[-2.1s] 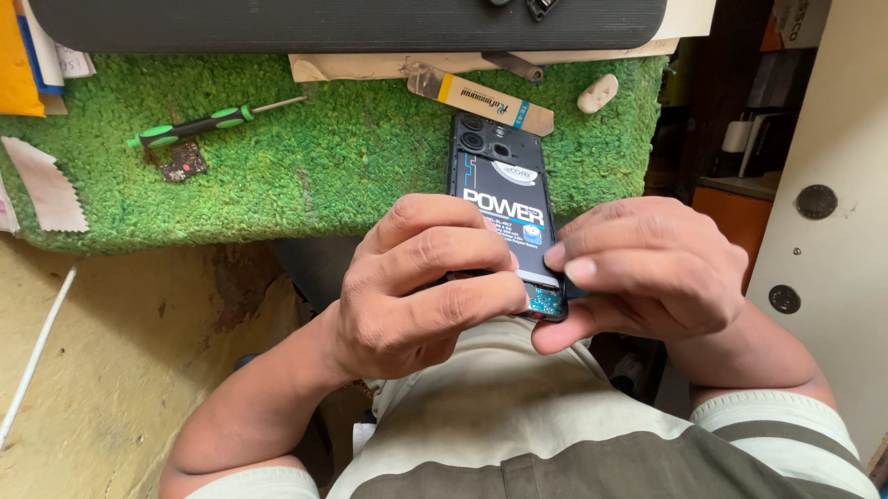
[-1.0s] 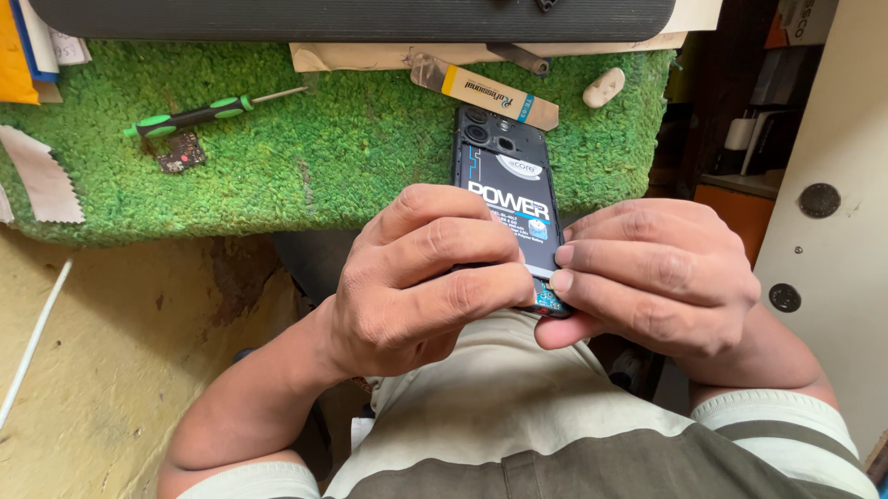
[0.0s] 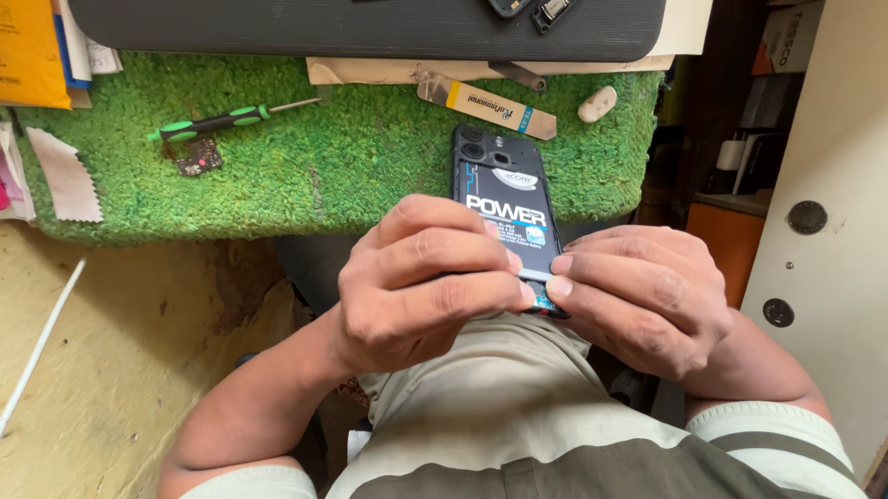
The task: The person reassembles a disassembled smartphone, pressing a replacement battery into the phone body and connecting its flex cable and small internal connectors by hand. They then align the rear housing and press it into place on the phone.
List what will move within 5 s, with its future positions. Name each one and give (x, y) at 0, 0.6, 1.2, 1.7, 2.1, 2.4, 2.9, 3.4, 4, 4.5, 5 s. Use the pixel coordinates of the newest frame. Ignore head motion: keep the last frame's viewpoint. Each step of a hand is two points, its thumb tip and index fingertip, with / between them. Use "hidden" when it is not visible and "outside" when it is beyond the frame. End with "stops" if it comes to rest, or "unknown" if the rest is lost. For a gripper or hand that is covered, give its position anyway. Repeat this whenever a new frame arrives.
opened black smartphone with POWER battery: (505, 216) (456, 195) (443, 196) (442, 204) (436, 199) (443, 201) (448, 197) (445, 199) (438, 201) (432, 195) (425, 190)
black plastic speaker cover module: (552, 12) (552, 12) (552, 12) (552, 12) outside (582, 72) (550, 220) (577, 215) (488, 298) (479, 289) (463, 280)
left hand: (510, 292)/(521, 283) (473, 253)/(481, 244) (465, 254)/(469, 257) (449, 259)/(446, 269) (443, 251)/(441, 260) (461, 274)/(464, 271) (460, 281)/(461, 278) (456, 279)/(455, 274) (458, 286)/(461, 276) (455, 246)/(456, 253) (431, 236)/(441, 242)
right hand: (545, 294)/(562, 280) (527, 228)/(538, 222) (519, 236)/(528, 217) (524, 259)/(533, 190) (559, 60)/(558, 21) (587, 56)/(596, 46) (580, 196)/(592, 154) (581, 196)/(580, 163) (514, 260)/(507, 256) (504, 250)/(508, 215) (510, 257)/(503, 238)

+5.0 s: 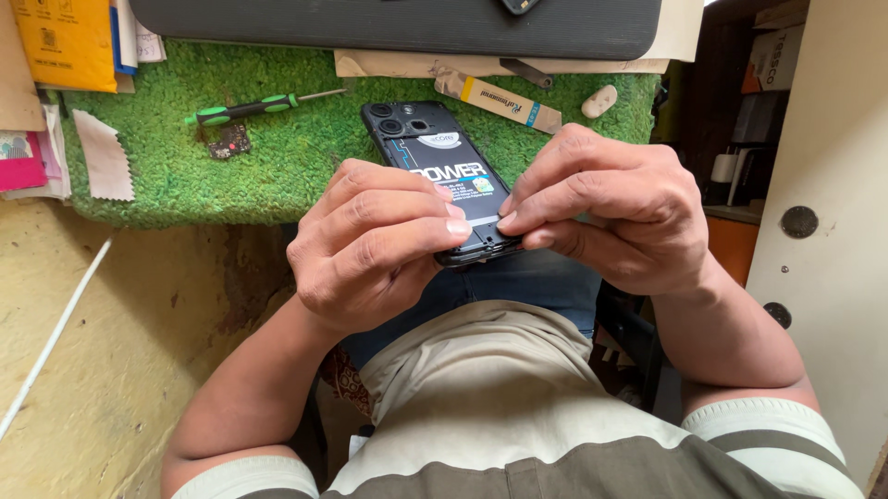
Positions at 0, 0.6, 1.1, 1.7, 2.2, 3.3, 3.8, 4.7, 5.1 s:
opened black smartphone with POWER battery: (440, 176) (441, 172) (434, 169) (431, 168) (437, 172) (440, 176) (441, 187) stops
black plastic speaker cover module: (481, 240) (479, 235) (468, 233) (469, 231) (475, 228) (476, 234) (488, 238) (526, 179) (516, 128)
left hand: (443, 223)/(456, 220) (445, 221)/(452, 218) (451, 220)/(439, 220) (461, 226)/(445, 220) (455, 230)/(444, 225) (458, 242)/(444, 233) (444, 246)/(453, 236) (451, 278)/(437, 267) (446, 262)/(421, 259)
right hand: (518, 242)/(512, 222) (526, 232)/(514, 222) (514, 249)/(504, 227) (495, 263)/(503, 224) (506, 250)/(520, 196) (501, 259)/(512, 212) (534, 221)/(529, 209) (585, 182)/(599, 164) (566, 136)/(569, 129)

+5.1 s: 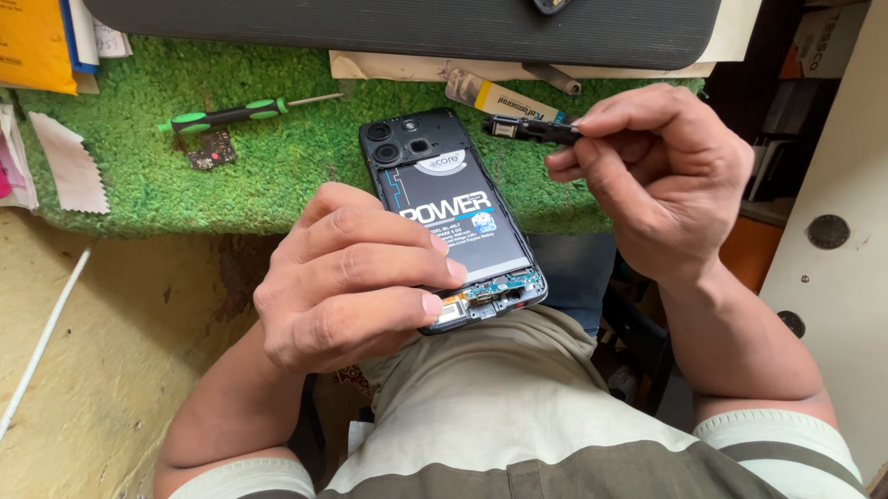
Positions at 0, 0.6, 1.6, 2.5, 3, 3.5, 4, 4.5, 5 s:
opened black smartphone with POWER battery: (447, 215) (445, 212) (446, 215) (462, 220) (457, 163) (500, 238) (506, 250) stops
left hand: (453, 295)/(426, 297) (453, 281)/(420, 288) (471, 293)/(446, 298) (484, 325)/(499, 313) (505, 277)/(527, 250) (482, 209)/(487, 173) (484, 195)/(505, 179) (490, 200)/(509, 178) (490, 200)/(516, 162)
right hand: (589, 138)/(593, 132) (571, 131)/(578, 107) (522, 304)/(538, 268) (566, 331)/(556, 215) (546, 214)/(554, 142) (544, 196)/(565, 128) (540, 195)/(554, 164) (546, 185)/(554, 170) (544, 180)/(536, 167)

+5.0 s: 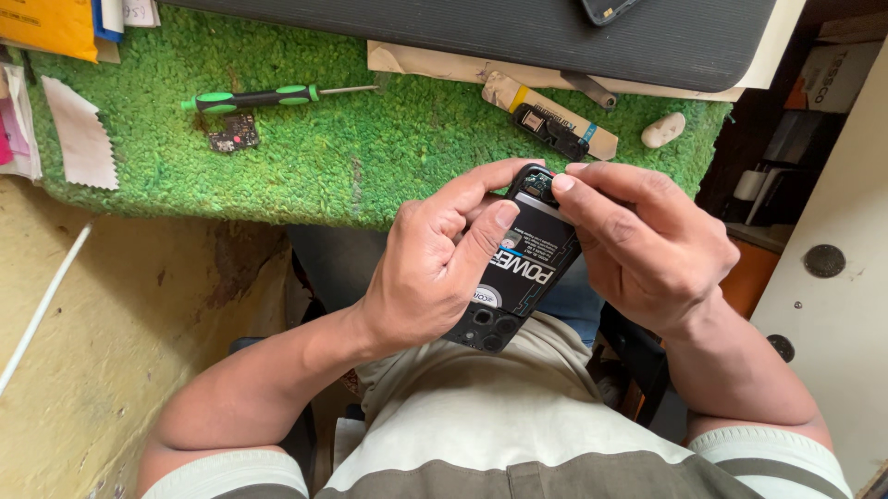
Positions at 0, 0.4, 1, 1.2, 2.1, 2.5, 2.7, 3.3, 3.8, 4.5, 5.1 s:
opened black smartphone with POWER battery: (522, 259) (515, 264) (510, 275) (516, 279) (509, 284) (497, 288) (496, 288) (503, 288) (501, 284) (472, 256) (471, 252)
black plastic speaker cover module: (551, 133) (551, 133) (551, 133) (551, 133) (551, 133) (551, 133) (551, 133) (551, 133) (551, 133) (551, 133) (588, 129)
left hand: (511, 206)/(538, 169) (507, 206)/(534, 171) (496, 205)/(540, 186) (486, 259)/(542, 180) (510, 229)/(537, 215) (513, 225)/(510, 226) (514, 226)/(505, 231) (516, 232)/(510, 236) (504, 226)/(500, 225) (473, 186)/(470, 195) (478, 179)/(470, 189)
right hand: (566, 189)/(562, 176) (575, 213)/(544, 182) (580, 218)/(549, 186) (574, 210)/(557, 183) (568, 235)/(556, 212) (569, 241)/(537, 220) (565, 225)/(545, 212) (560, 240)/(563, 235) (573, 236)/(558, 222) (555, 151)/(584, 122) (595, 127)/(607, 119)

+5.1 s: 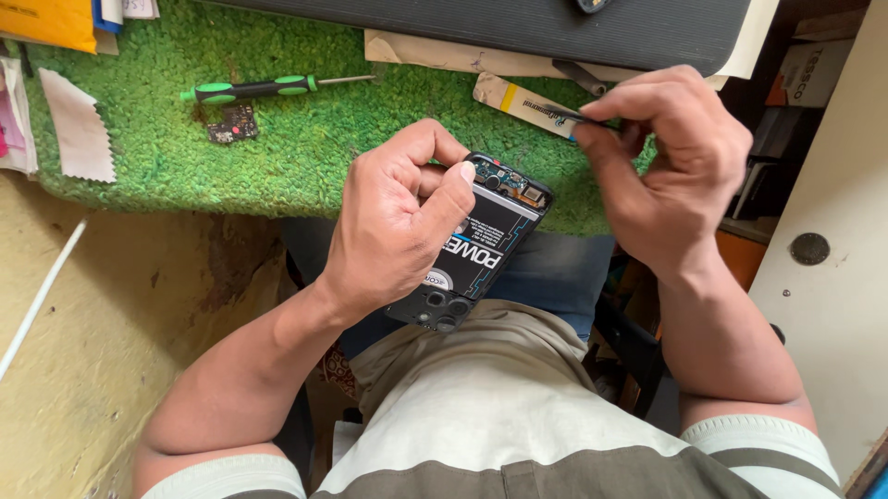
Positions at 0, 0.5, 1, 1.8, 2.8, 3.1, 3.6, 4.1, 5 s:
opened black smartphone with POWER battery: (468, 244) (469, 244) (469, 244) (470, 245) (470, 242) (474, 241) (478, 237) (477, 234) (493, 228)
black plastic speaker cover module: (580, 118) (589, 171) (531, 190) (508, 185) (503, 172) (505, 168) (506, 162) (505, 160) (518, 190)
left hand: (473, 171)/(465, 181) (474, 174)/(468, 182) (480, 173)/(475, 182) (482, 173)/(476, 181) (480, 170)/(484, 177) (481, 169)/(489, 166) (477, 166)/(488, 158) (480, 170)/(485, 165) (486, 192)/(496, 175)
right hand: (586, 120)/(597, 111) (584, 219)/(596, 152) (547, 195)/(560, 182) (527, 200)/(531, 176) (528, 183)/(520, 173) (526, 181)/(522, 170) (528, 184)/(519, 163) (523, 186)/(514, 164) (533, 204)/(542, 184)

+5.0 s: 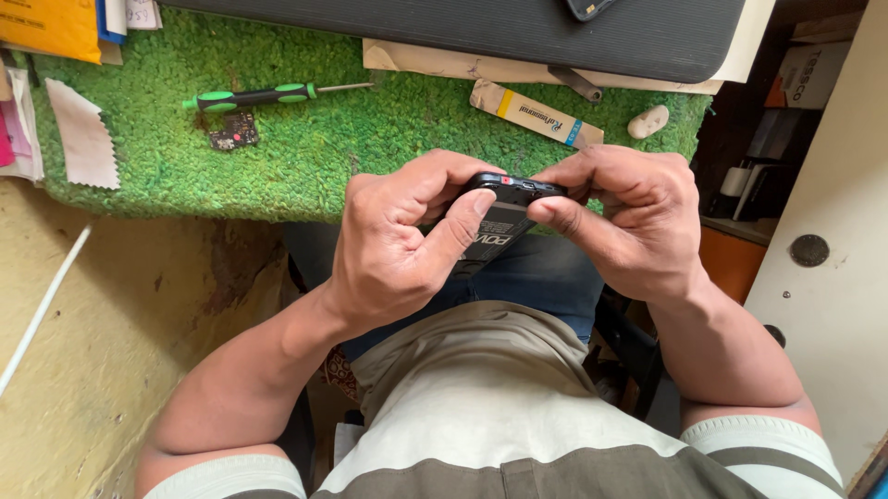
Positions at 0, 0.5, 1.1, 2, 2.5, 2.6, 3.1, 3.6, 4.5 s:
opened black smartphone with POWER battery: (491, 231) (496, 226) (509, 220) (479, 172) (475, 131) (476, 128) (468, 99) (454, 97) (461, 107)
black plastic speaker cover module: (515, 194) (523, 203) (529, 204) (556, 126) (554, 126) (553, 120) (549, 94) (546, 95) (543, 105)
left hand: (484, 196)/(494, 179) (487, 206)/(507, 186) (491, 205)/(508, 187) (509, 237)/(480, 125) (470, 193)/(489, 99) (466, 184)/(490, 96) (474, 165)/(487, 113) (462, 145)/(459, 128) (464, 158)/(461, 114)
right hand: (531, 208)/(540, 188) (545, 211)/(548, 184) (550, 212)/(555, 184) (573, 159)/(576, 149) (555, 159)/(563, 152) (550, 156)/(563, 153) (533, 137)/(569, 126) (510, 132)/(569, 96) (525, 157)/(539, 95)

